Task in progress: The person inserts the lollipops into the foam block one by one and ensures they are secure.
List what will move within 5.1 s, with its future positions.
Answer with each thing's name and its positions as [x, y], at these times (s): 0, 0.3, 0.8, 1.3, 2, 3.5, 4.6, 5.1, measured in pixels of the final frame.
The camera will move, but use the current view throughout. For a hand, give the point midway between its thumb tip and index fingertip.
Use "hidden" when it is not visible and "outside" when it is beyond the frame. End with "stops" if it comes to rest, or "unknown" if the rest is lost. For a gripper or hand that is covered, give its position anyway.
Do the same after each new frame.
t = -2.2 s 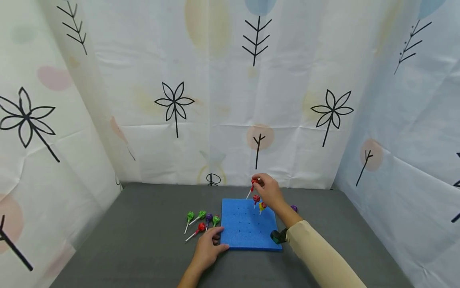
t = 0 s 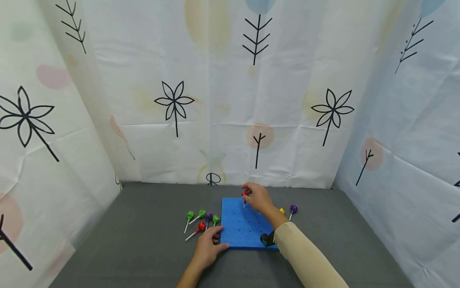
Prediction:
right hand: [241, 194] [241, 194] [242, 194] [244, 192] [255, 192] [281, 207] [293, 209] [292, 207]

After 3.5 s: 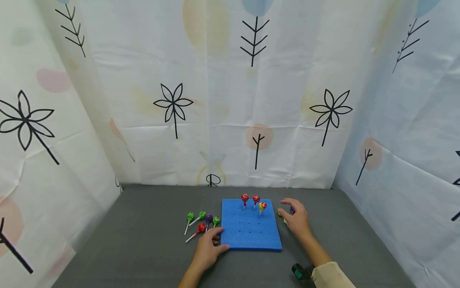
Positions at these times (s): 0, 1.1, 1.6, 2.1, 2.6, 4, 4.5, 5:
right hand: [280, 207] [293, 210] [292, 207] [292, 208] [292, 208] [294, 211] [296, 209] [293, 203]

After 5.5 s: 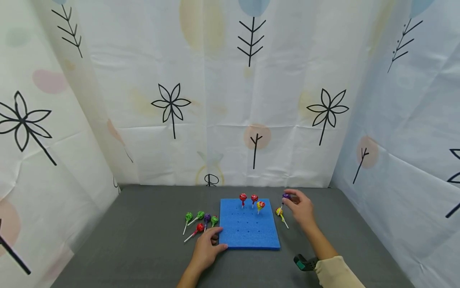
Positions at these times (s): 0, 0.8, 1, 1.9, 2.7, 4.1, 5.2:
purple lollipop: [286, 197] [271, 192] [266, 191] [249, 193] [240, 198] [235, 203] [234, 204]
right hand: [284, 197] [269, 191] [263, 191] [247, 193] [237, 198] [231, 204] [232, 203]

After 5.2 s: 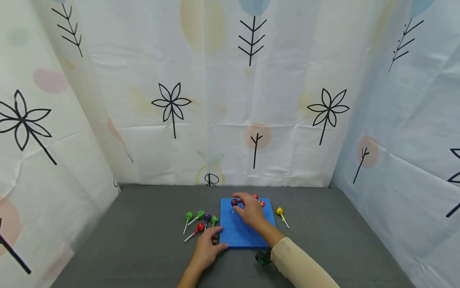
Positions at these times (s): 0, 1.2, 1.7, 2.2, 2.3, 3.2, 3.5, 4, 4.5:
right hand: [232, 202] [248, 195] [263, 193] [270, 198] [272, 199] [275, 205] [275, 206] stops

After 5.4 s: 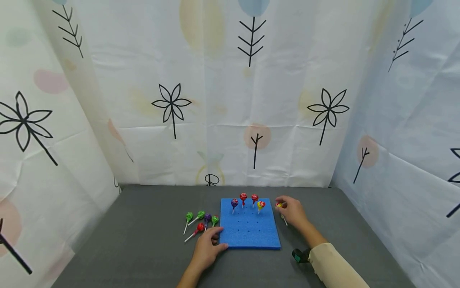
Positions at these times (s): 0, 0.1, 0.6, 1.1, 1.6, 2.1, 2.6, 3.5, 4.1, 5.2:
yellow lollipop: [280, 206] [279, 206] [277, 202] [274, 194] [271, 186] [268, 183] [263, 185] [253, 195] [248, 197] [246, 198]
right hand: [276, 206] [276, 205] [274, 202] [273, 194] [268, 186] [264, 182] [260, 186] [249, 196] [244, 197] [242, 199]

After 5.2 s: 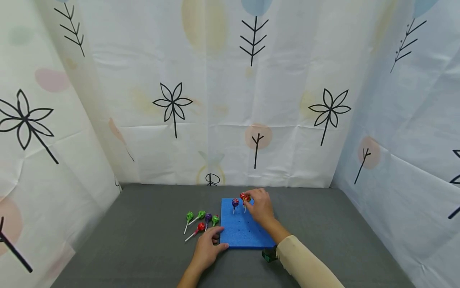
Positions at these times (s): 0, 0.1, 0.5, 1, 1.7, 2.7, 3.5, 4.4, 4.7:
right hand: [243, 199] [243, 199] [243, 200] [243, 201] [245, 199] [261, 202] [273, 216] [273, 227] [273, 227]

